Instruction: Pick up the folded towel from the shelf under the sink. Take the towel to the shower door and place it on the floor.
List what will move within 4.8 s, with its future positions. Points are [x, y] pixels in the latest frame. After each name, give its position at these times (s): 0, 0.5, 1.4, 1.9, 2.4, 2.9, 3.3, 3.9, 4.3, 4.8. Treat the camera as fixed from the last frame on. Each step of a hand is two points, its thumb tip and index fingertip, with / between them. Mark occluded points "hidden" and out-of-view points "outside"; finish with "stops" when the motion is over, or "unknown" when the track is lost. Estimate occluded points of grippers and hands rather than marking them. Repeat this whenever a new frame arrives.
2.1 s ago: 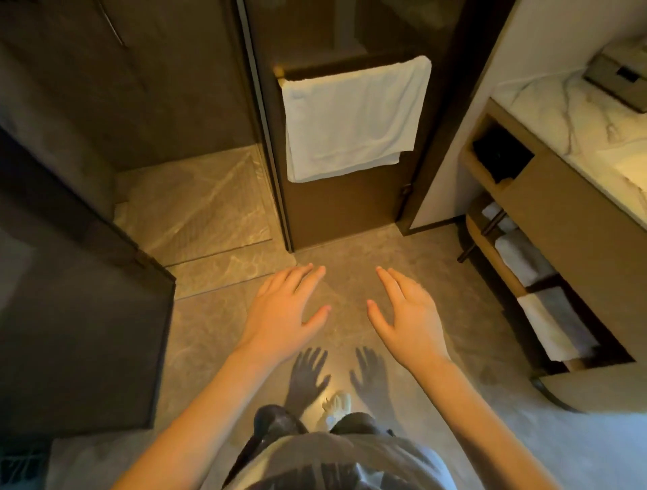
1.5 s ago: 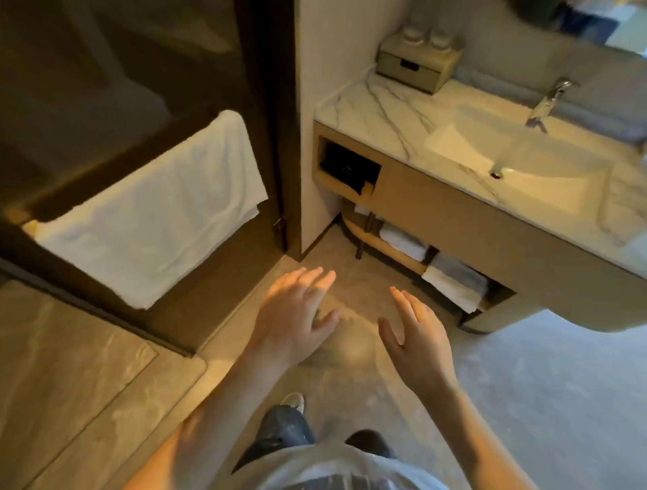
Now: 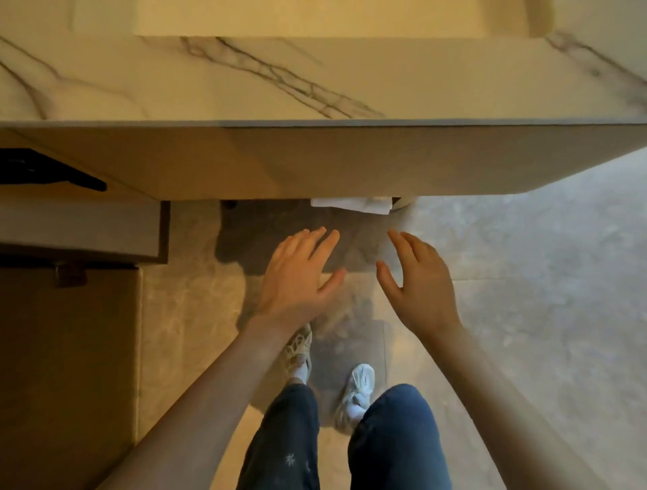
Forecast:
white towel with label: [352, 204] [352, 204] [352, 204] [348, 184] [348, 190] [348, 202] [345, 223] [376, 294] [524, 327] hidden
left hand: [340, 267]/[332, 231] [337, 258]/[333, 237] [334, 222]/[333, 201] [334, 195]/[332, 177] [331, 202]/[328, 187] [333, 214]/[323, 195] [326, 235]/[319, 214] [346, 320]/[335, 277] [433, 391]/[428, 281] unknown
right hand: [382, 260]/[393, 232] [361, 257]/[368, 240] [365, 217]/[370, 202] [361, 197]/[365, 183] [363, 202]/[368, 188] [367, 213]/[372, 201] [362, 235]/[366, 223] [406, 320]/[414, 298] [623, 412]/outside unknown

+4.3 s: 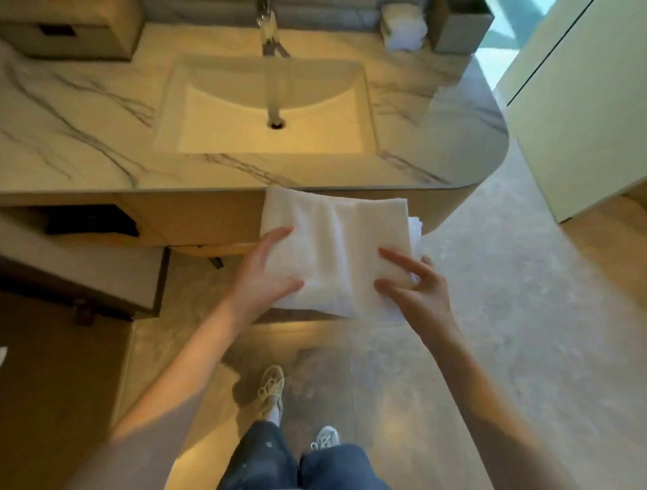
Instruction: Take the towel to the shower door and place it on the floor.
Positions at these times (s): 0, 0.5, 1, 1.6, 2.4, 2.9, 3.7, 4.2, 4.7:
white towel with label: [340, 254] [283, 112] [248, 129] outside outside outside outside outside outside
left hand: [301, 278]/[291, 228] [237, 148]/[203, 65] [212, 177]/[148, 110] outside outside outside outside outside outside
right hand: [376, 282]/[381, 250] [342, 148]/[346, 105] [303, 134]/[294, 91] [277, 411]/[224, 403] outside outside outside outside outside

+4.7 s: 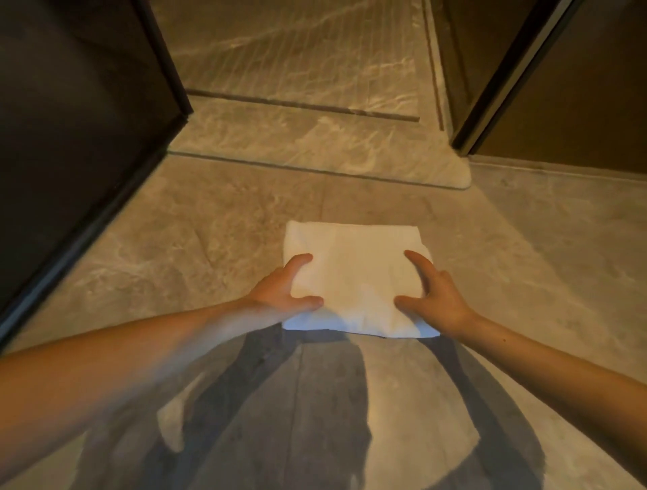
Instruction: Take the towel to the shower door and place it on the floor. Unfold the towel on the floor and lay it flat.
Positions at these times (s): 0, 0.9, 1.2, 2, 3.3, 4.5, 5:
white towel with label: [358, 279] [361, 250] [361, 250] [360, 250] [370, 277] [360, 317] [397, 303]
left hand: [324, 299]/[313, 254] [346, 261]/[347, 229] [324, 217]/[327, 191] [334, 212]/[340, 187] [339, 281]/[344, 262] [341, 318]/[343, 278] [385, 301]/[381, 265]
right hand: [395, 298]/[406, 251] [365, 254]/[367, 224] [366, 253]/[367, 223] [369, 234]/[375, 206] [411, 292]/[404, 279] [368, 315]/[370, 280] [407, 299]/[406, 265]

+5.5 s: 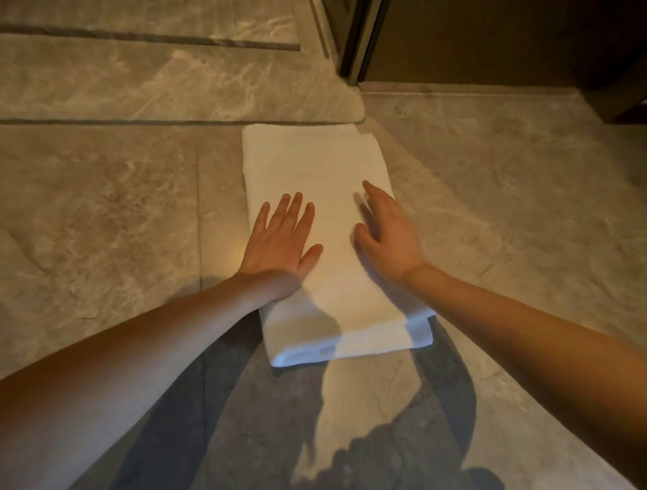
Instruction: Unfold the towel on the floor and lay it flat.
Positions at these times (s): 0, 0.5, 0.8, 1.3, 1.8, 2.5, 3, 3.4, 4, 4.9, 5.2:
white towel with label: [329, 240] [329, 240] [328, 242] [329, 243] [329, 246] [327, 249] [320, 256] [306, 254] [247, 247] [211, 256] [192, 256]
left hand: [318, 243]/[309, 202] [317, 243]/[310, 203] [317, 243]/[309, 203] [317, 243]/[310, 204] [317, 244]/[310, 205] [320, 229]/[314, 220] [319, 204]/[315, 168] [275, 217]/[304, 183] [115, 196]/[142, 116] [19, 249]/[2, 194] [168, 255]/[166, 213]
right hand: [358, 222]/[367, 183] [393, 259]/[418, 231] [405, 276]/[425, 268] [408, 281]/[433, 252] [407, 284]/[382, 253] [401, 277]/[364, 255] [373, 269]/[330, 244] [300, 277]/[261, 251] [158, 291]/[84, 248] [87, 259]/[81, 221] [202, 254]/[218, 217]

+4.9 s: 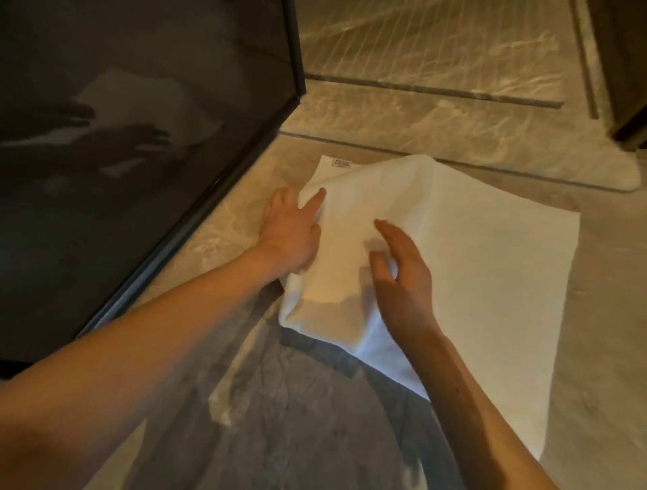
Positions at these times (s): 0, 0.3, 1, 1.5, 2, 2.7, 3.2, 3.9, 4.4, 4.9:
white towel with label: [425, 278] [419, 272] [485, 297] [484, 299] [483, 297] [457, 325] [456, 309] [420, 315] [342, 294] [330, 285]
left hand: [316, 227]/[320, 188] [410, 266]/[415, 231] [443, 291]/[442, 253] [384, 295]/[372, 254] [430, 282]/[437, 246] [453, 290]/[456, 270] [425, 280]/[430, 247] [389, 285]/[394, 253] [304, 268]/[310, 237] [291, 260]/[298, 229]
right hand: [377, 251]/[379, 221] [434, 275]/[455, 247] [546, 305]/[550, 269] [545, 306]/[547, 270] [470, 294]/[507, 274] [490, 295]/[510, 263] [477, 285]/[488, 251] [440, 288]/[453, 252] [349, 267]/[363, 234] [334, 260]/[350, 228]

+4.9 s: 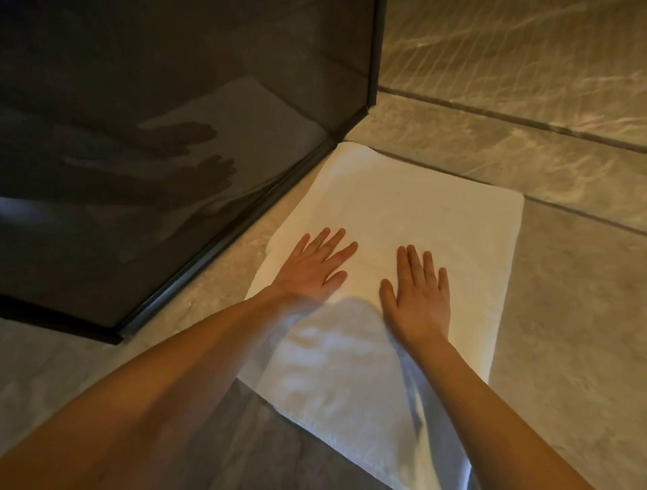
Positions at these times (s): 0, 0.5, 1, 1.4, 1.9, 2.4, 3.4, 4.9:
white towel with label: [378, 301] [378, 308] [384, 313] [389, 316] [387, 309] [389, 317] [607, 383] [506, 352]
left hand: [344, 270]/[355, 240] [283, 270]/[277, 247] [288, 265]/[300, 254] [312, 271]/[331, 245] [394, 287]/[419, 251] [450, 282]/[488, 252] outside outside
right hand: [388, 278]/[407, 247] [391, 283]/[409, 252] [351, 232]/[353, 214] [297, 197]/[315, 206] [427, 221]/[408, 174] [507, 242]/[487, 173] outside outside

